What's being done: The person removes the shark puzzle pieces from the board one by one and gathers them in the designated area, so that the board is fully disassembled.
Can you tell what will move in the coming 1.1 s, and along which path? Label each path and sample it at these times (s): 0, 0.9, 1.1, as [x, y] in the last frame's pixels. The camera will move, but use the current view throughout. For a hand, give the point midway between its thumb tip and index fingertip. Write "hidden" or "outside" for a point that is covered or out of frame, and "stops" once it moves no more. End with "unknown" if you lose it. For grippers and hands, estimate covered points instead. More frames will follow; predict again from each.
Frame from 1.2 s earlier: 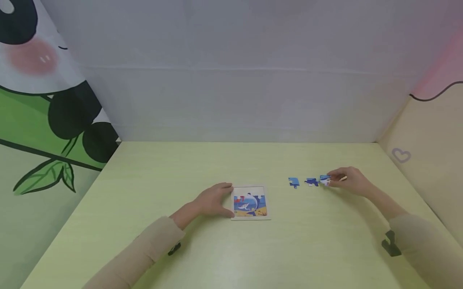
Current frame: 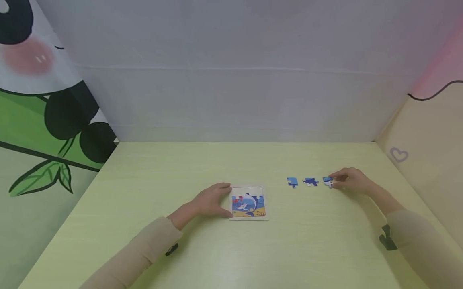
right hand: [324, 181] [319, 177] [303, 176]

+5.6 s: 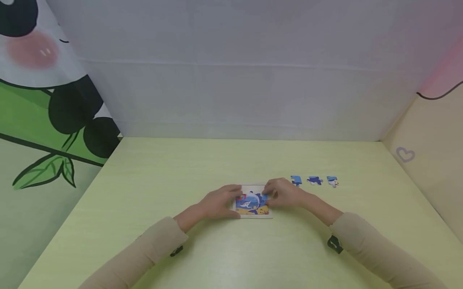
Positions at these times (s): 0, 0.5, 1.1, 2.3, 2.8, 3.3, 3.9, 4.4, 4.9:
blue shark-body edge puzzle piece: [263, 198] [263, 199] [264, 199] [264, 198] [264, 198] [264, 198] [265, 197] [266, 196] [278, 193]
left hand: [235, 204] [239, 208] [239, 209] [246, 201] [247, 202] [247, 204] [245, 203] [235, 201] [232, 201]
right hand: [258, 199] [257, 199] [258, 200] [258, 199] [258, 199] [258, 199] [259, 198] [261, 197] [274, 193]

